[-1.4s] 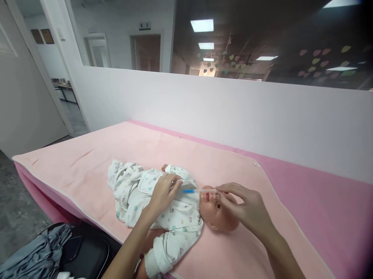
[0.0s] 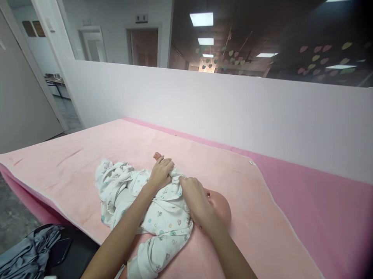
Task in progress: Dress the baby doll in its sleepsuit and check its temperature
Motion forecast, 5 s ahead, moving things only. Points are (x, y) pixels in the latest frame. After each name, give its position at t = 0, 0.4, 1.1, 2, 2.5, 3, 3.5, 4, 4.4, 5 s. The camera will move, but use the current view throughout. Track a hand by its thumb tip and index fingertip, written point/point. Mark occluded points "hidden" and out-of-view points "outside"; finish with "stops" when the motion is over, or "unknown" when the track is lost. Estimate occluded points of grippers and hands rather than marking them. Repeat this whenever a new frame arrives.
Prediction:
left hand: (167, 173)/(174, 169) (168, 176)/(172, 172) (167, 177)/(170, 175) (167, 177)/(170, 175) (167, 177)/(170, 174) (167, 177)/(169, 175) (167, 177)/(169, 175) (167, 177)/(170, 174) (166, 168)/(171, 162) (179, 187)/(181, 181)
right hand: (189, 185)/(183, 186) (193, 187)/(190, 191) (192, 206)/(180, 211) (204, 169)/(199, 173) (205, 168)/(203, 180) (200, 186)/(211, 195) (203, 185)/(213, 191) (202, 177)/(197, 174) (193, 191)/(194, 200) (183, 196)/(177, 182)

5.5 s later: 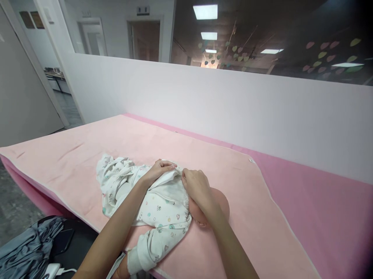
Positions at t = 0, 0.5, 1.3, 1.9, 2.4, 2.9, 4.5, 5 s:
glass thermometer with blue end: hidden hidden (188, 174) (193, 163) (181, 162) (179, 159) (214, 253) (208, 248)
white patterned sleepsuit: (151, 203) (151, 204) (150, 204) (150, 204) (150, 204) (150, 204) (145, 210) (145, 210)
left hand: (176, 167)/(177, 167) (176, 170)/(178, 169) (177, 174)/(178, 171) (177, 186)/(182, 182) stops
right hand: (184, 175)/(184, 178) (186, 174)/(187, 180) (201, 172)/(200, 181) (220, 167)/(214, 168) (208, 166)/(201, 161) (203, 166)/(195, 160) (228, 278)/(228, 272) unknown

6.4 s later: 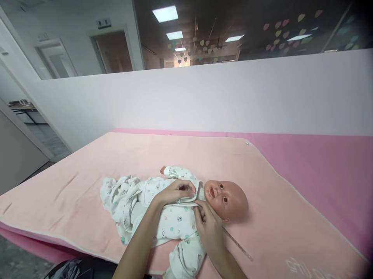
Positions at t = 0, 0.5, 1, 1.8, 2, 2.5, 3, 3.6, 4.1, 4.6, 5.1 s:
left hand: (197, 195)/(196, 195) (194, 201)/(195, 200) (195, 211)/(195, 203) (194, 202)/(196, 200) (194, 201)/(195, 202) (192, 199)/(194, 199) (193, 209)/(195, 202) (194, 209)/(192, 202) (194, 209)/(193, 200) (194, 205)/(194, 202) (193, 200)/(192, 201)

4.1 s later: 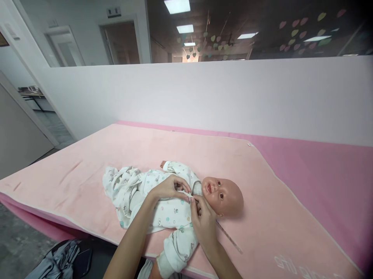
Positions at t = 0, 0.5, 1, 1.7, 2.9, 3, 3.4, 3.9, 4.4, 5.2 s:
left hand: (191, 201)/(190, 193) (191, 198)/(191, 195) (190, 193)/(189, 194) (189, 190)/(191, 194) (171, 199)/(174, 194) (171, 200)/(175, 194) (173, 199)/(178, 193) (175, 198)/(179, 192) (171, 196)/(178, 191) (172, 192)/(174, 191)
right hand: (193, 200)/(190, 201) (192, 199)/(189, 202) (193, 199)/(189, 200) (188, 200)/(190, 194) (174, 197)/(172, 190) (174, 196)/(173, 190) (177, 196)/(176, 197) stops

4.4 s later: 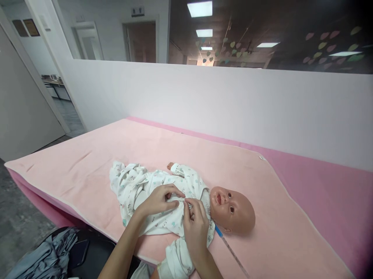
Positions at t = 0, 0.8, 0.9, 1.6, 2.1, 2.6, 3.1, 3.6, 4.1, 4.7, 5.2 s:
left hand: (177, 203)/(185, 199) (178, 198)/(180, 198) (179, 197)/(180, 195) (162, 205)/(166, 196) (162, 203)/(167, 196) (163, 200)/(168, 195) (161, 199)/(168, 196) (161, 199)/(166, 197) (158, 198)/(161, 197) (163, 203)/(164, 199) (156, 201)/(159, 200)
right hand: (186, 204)/(183, 201) (185, 204)/(182, 202) (183, 205)/(180, 202) (184, 202)/(181, 194) (168, 201)/(165, 199) (168, 199)/(167, 200) (168, 199)/(166, 200) (169, 199)/(166, 200) (169, 199)/(167, 200) (170, 198)/(167, 200) (219, 251)/(218, 234)

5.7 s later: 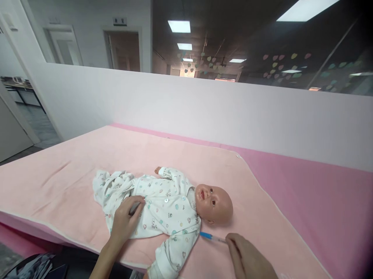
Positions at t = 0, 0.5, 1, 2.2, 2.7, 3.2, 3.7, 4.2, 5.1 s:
glass thermometer with blue end: (219, 239) (213, 187) (248, 184) (225, 246) (223, 242) (221, 239) stops
left hand: (141, 204)/(144, 203) (141, 206)/(143, 205) (141, 206)/(144, 205) (168, 193)/(172, 189) (182, 201)/(184, 201) (180, 201)/(183, 200) (176, 202)/(182, 200) (178, 201)/(181, 201) (165, 202)/(171, 197)
right hand: (230, 240)/(223, 239) (228, 165)/(231, 166) (217, 168)/(214, 168) (241, 225)/(238, 225) (235, 228)/(234, 223) (249, 224)/(247, 217) (186, 201)/(181, 193) (184, 203)/(181, 198) (189, 205)/(187, 201)

